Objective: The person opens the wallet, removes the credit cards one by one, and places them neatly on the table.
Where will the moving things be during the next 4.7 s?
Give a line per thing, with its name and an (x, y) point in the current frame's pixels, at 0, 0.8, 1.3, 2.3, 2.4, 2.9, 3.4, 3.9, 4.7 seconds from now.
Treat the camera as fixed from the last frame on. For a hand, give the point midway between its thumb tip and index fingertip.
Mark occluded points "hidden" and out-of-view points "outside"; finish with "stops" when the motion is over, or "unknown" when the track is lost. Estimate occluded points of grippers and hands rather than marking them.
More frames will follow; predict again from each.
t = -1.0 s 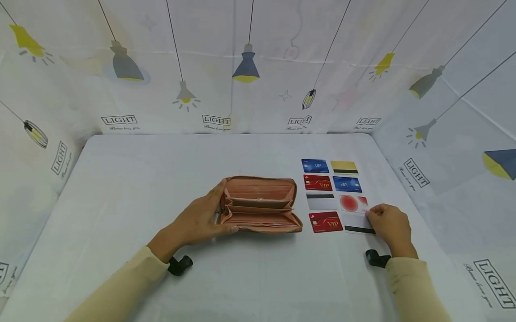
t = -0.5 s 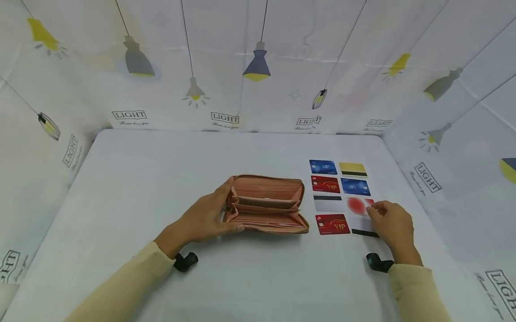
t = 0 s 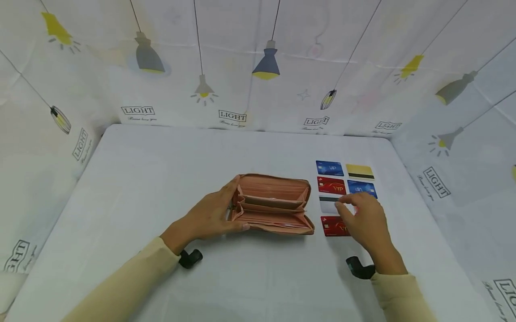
right hand: (341, 202) (301, 226) (297, 222) (295, 223) (295, 224) (294, 227) (303, 228) stops

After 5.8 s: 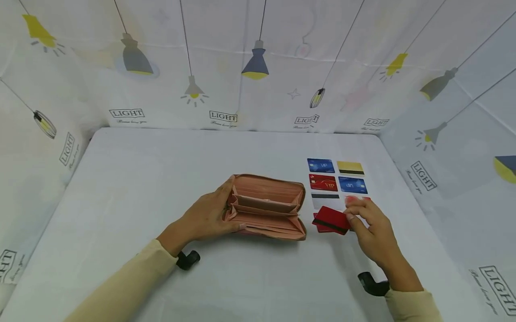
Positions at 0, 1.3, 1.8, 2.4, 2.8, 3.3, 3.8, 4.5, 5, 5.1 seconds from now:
red card with black stripe: (331, 220) (335, 242) stops
right hand: (349, 212) (345, 232) (337, 237) (333, 243) (334, 243) (330, 235) (293, 228) (274, 228) stops

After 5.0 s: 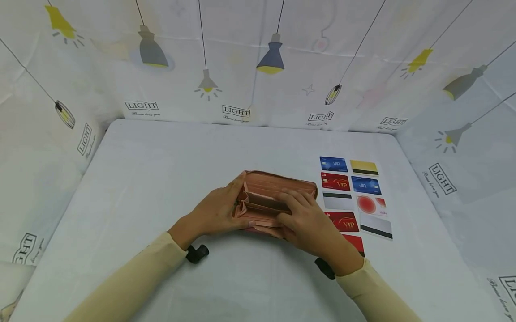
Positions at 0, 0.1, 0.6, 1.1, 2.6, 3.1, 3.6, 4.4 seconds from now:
red VIP card: hidden hidden hidden hidden (291, 217) (306, 210) (338, 211) (381, 237)
right hand: (281, 225) (281, 226) (287, 227) (285, 222) (314, 208) (331, 204) (362, 202) (402, 227)

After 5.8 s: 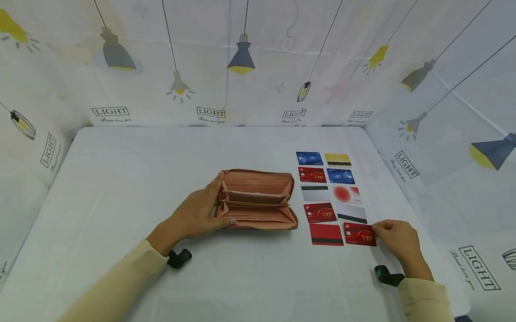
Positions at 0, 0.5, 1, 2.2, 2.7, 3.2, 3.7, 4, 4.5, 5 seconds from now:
brown zip wallet with pink lining: (257, 199) (257, 199) (257, 200) (257, 201) (256, 197) (256, 191) (255, 191) (254, 190) (250, 186) (242, 183)
left hand: (237, 194) (237, 194) (236, 195) (236, 195) (236, 196) (234, 192) (230, 184) (229, 181) (225, 174) (218, 168)
right hand: (379, 226) (378, 226) (379, 217) (291, 205) (291, 198) (291, 190) (292, 184) (293, 181) (289, 172) (281, 168)

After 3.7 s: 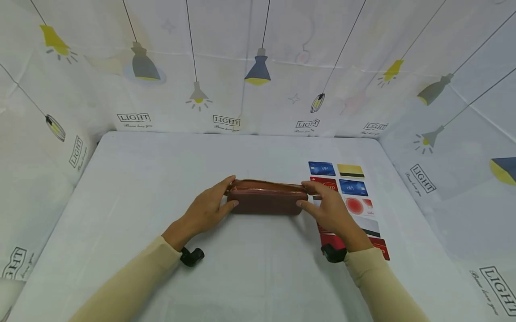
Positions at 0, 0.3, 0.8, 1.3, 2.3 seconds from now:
brown zip wallet with pink lining: (267, 198) (266, 197) (262, 192) (254, 189) (252, 190)
left hand: (243, 189) (243, 186) (239, 180) (231, 174) (231, 175)
right hand: (304, 192) (305, 189) (301, 180) (293, 176) (288, 177)

